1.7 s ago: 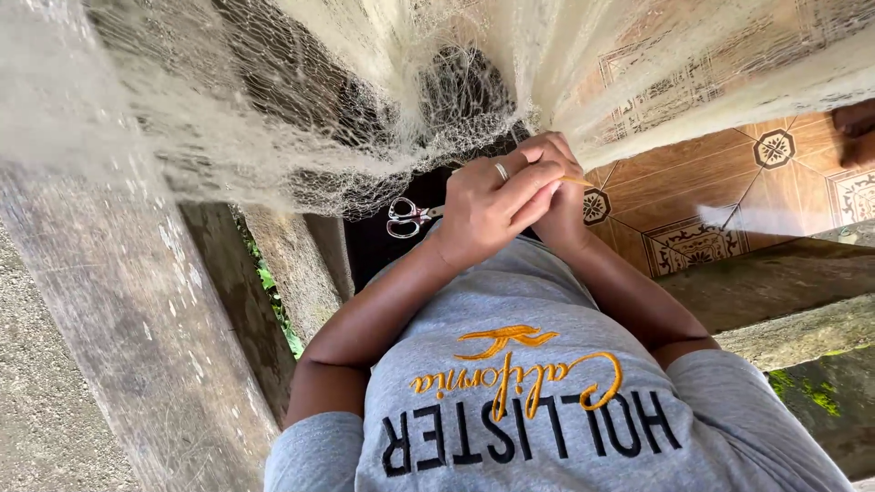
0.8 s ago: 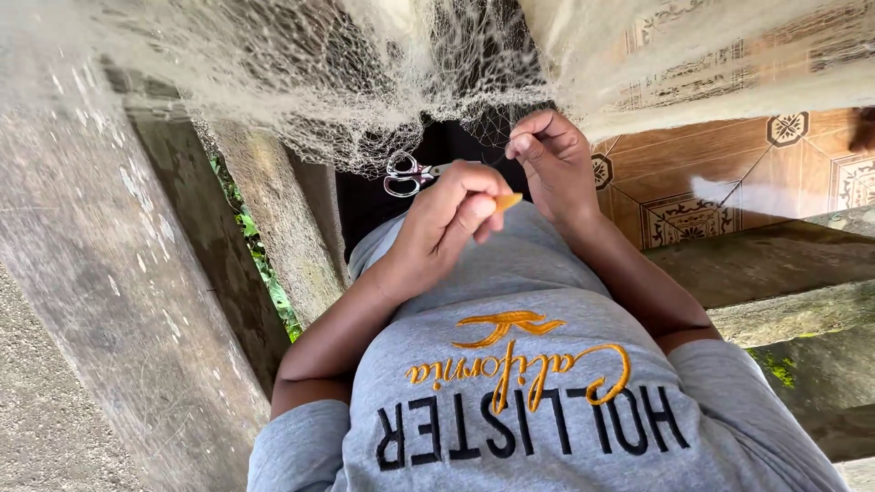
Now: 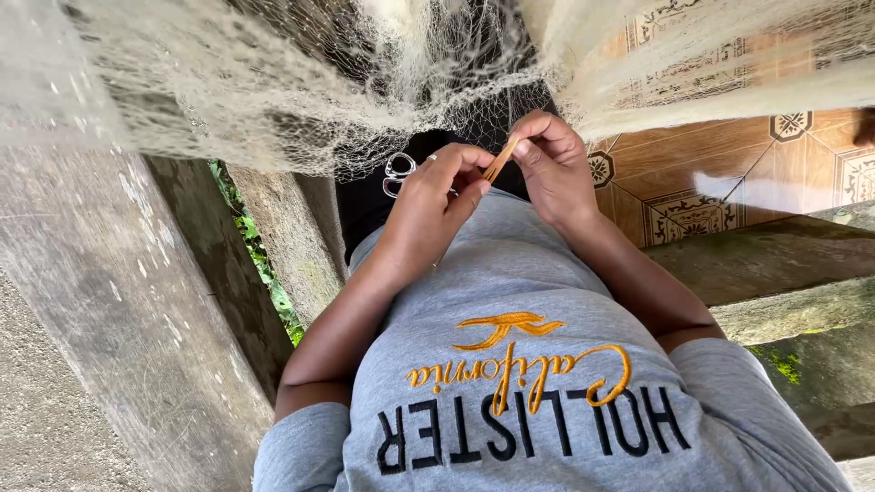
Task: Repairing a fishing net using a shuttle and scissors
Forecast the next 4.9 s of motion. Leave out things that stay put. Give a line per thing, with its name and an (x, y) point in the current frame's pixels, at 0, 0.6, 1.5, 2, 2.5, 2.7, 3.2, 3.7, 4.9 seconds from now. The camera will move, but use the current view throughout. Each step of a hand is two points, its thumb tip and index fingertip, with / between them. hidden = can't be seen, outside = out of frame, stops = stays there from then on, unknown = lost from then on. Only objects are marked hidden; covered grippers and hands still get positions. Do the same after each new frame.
orange netting shuttle: (492, 169) (507, 165) (414, 175) (408, 187) (396, 189) (393, 194) (398, 199) (431, 191) (415, 143)
white fishing net: (437, 61) (441, 58) (426, 73) (425, 74) (424, 73) (425, 71) (426, 68) (443, 48) (431, 56)
left hand: (491, 182)/(493, 157) (507, 172)/(521, 138) (445, 191)/(427, 175) (428, 195)/(416, 201) (407, 200)/(401, 208) (404, 204)/(397, 212) (410, 203)/(399, 215) (469, 191)/(469, 169) (456, 137)/(458, 132)
right hand: (517, 140)/(517, 142) (499, 164)/(500, 161) (468, 153)/(478, 151) (470, 151)/(480, 149) (472, 149)/(479, 148) (473, 148)/(481, 147) (475, 145)/(482, 145) (507, 133)/(507, 133) (487, 124)/(489, 124)

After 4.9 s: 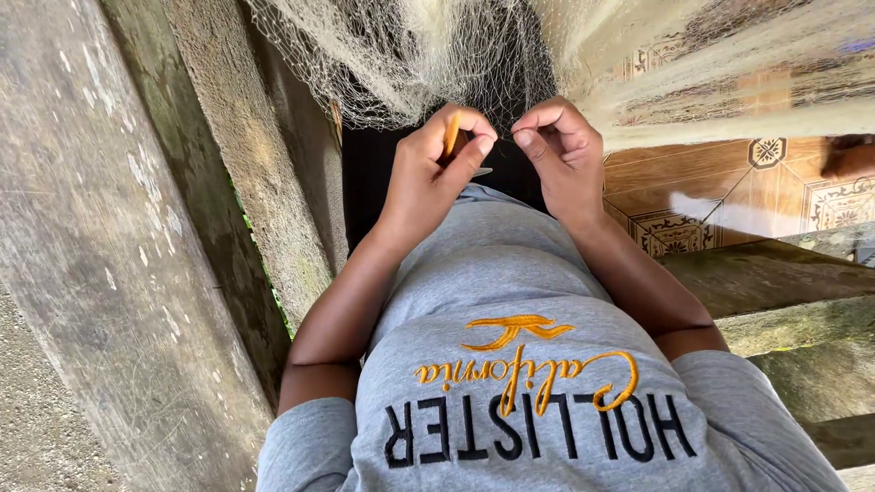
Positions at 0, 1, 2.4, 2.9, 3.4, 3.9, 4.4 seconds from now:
orange netting shuttle: (450, 141) (421, 116) (497, 83) (510, 66) (515, 89) (489, 139) (485, 133)
left hand: (492, 137)/(496, 132) (460, 109)/(472, 128) (530, 72)/(519, 113) (546, 56)/(535, 99) (548, 79)/(537, 109) (528, 141)/(538, 114) (513, 129)/(508, 125)
right hand: (518, 127)/(519, 128) (515, 141)/(512, 134) (539, 142)/(530, 136) (562, 130)/(537, 125) (549, 133)/(543, 131) (542, 134)/(539, 128) (536, 139)/(534, 128)

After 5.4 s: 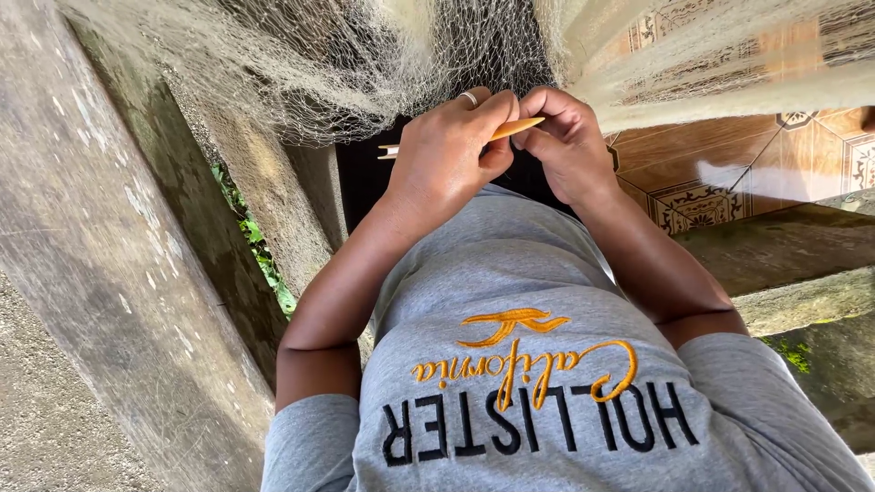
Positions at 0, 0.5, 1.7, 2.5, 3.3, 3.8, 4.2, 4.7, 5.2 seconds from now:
orange netting shuttle: (472, 135) (467, 122) (477, 106) (491, 179) (489, 159) (489, 158) (491, 156) (494, 152) (513, 133)
white fishing net: (451, 48) (452, 50) (451, 48) (455, 70) (454, 72) (456, 70) (457, 69) (459, 67) (462, 51)
left hand: (498, 140)/(502, 124) (494, 121)/(489, 114) (494, 118)/(490, 109) (517, 199)/(523, 157) (475, 174)/(484, 155) (475, 174)/(482, 158) (477, 171)/(485, 157) (485, 163)/(493, 149) (497, 146)/(501, 127)
right hand: (513, 133)/(520, 129) (515, 130)/(510, 121) (516, 125)/(511, 108) (520, 138)/(521, 122) (529, 129)/(524, 125) (525, 132)/(521, 126) (522, 135)/(519, 127) (521, 134)/(520, 126) (521, 137)/(525, 118)

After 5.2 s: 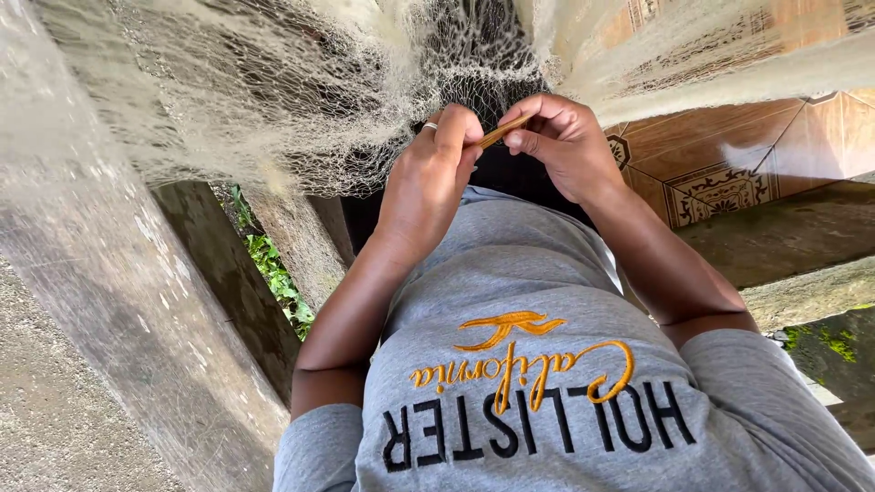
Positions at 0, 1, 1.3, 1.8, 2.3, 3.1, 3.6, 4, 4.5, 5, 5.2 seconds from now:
orange netting shuttle: (489, 138) (538, 113) (560, 102) (486, 168) (467, 256) (541, 251) (509, 221) (444, 225) (450, 180) (467, 173) (475, 180)
white fishing net: (437, 61) (436, 60) (426, 68) (424, 77) (425, 78) (430, 84) stops
left hand: (477, 151)/(476, 133) (510, 113)/(516, 118) (542, 111)/(535, 108) (467, 188)/(461, 170) (459, 266)/(471, 258) (542, 257)/(530, 246) (515, 233)/(516, 211) (478, 215)/(471, 212) (468, 175)/(461, 168) (488, 172)/(485, 149) (505, 169)/(513, 149)
right hand: (503, 140)/(507, 121) (507, 141)/(506, 140) (504, 147)/(509, 149) (502, 143)/(493, 140) (514, 130)/(512, 124) (505, 139)/(504, 134) (508, 134)/(507, 133) (501, 139)/(504, 138) (487, 153)/(491, 147) (484, 161)/(488, 156) (484, 166)/(490, 158)

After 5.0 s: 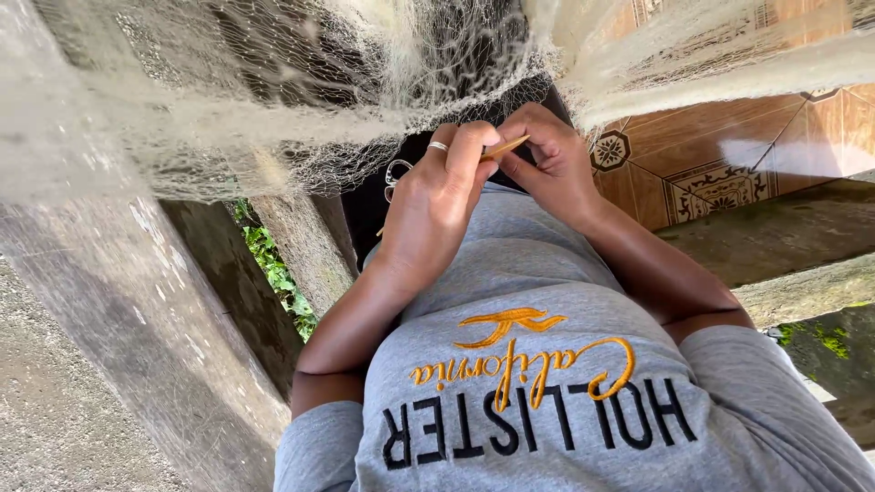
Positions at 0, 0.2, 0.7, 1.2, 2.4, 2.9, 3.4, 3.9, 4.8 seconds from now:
orange netting shuttle: (472, 164) (480, 171) (506, 238) (424, 301) (435, 159) (450, 166) stops
white fishing net: (437, 75) (440, 73) (443, 71) (435, 63) (431, 72) (424, 74) (425, 73) (429, 65) (428, 60)
left hand: (494, 164)/(491, 140) (511, 161)/(519, 140) (516, 278)/(534, 271) (420, 295)/(438, 281) (459, 164)/(462, 176) (469, 172)/(473, 183) (474, 179)/(472, 197) (471, 175)/(467, 190) (475, 175)/(468, 190)
right hand: (488, 153)/(493, 148) (488, 157)/(495, 150) (491, 144)/(494, 141) (505, 127)/(510, 132) (502, 162)/(498, 140) (506, 148)/(486, 119) (514, 130)/(493, 93) (509, 123)/(487, 86) (492, 135)/(497, 72)

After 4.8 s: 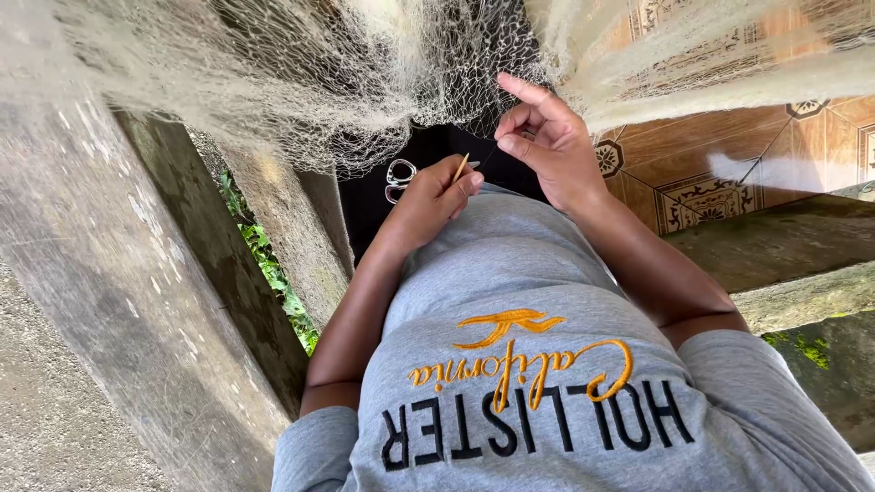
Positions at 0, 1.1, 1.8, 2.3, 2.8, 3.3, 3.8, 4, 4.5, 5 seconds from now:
orange netting shuttle: (459, 169) (452, 170) (462, 177) (451, 170) (419, 156) (360, 161) (362, 182) (374, 180) (413, 202) (432, 205)
metal scissors: (409, 178) (409, 178) (409, 178) (409, 178) (409, 178) (409, 178) (409, 178) (424, 173) (453, 193) (463, 201)
white fishing net: (437, 61) (438, 62) (436, 62) (435, 62) (429, 63) (422, 62) (421, 68) (426, 63) (426, 65) (436, 65)
left hand: (479, 177)/(471, 191) (474, 173)/(467, 191) (484, 187)/(484, 194) (473, 179)/(472, 188) (446, 167)/(444, 164) (365, 139)/(381, 120) (405, 184)/(397, 187) (406, 195)/(405, 167) (439, 218)/(445, 187) (452, 234)/(462, 193)
right hand: (498, 138)/(505, 76) (526, 115)/(522, 97) (501, 149)/(499, 129) (484, 144)/(488, 124) (486, 133)/(481, 134) (515, 106)/(508, 117) (520, 106)/(514, 117) (516, 111)/(508, 122) (529, 137)/(519, 147) (533, 154)/(524, 162)

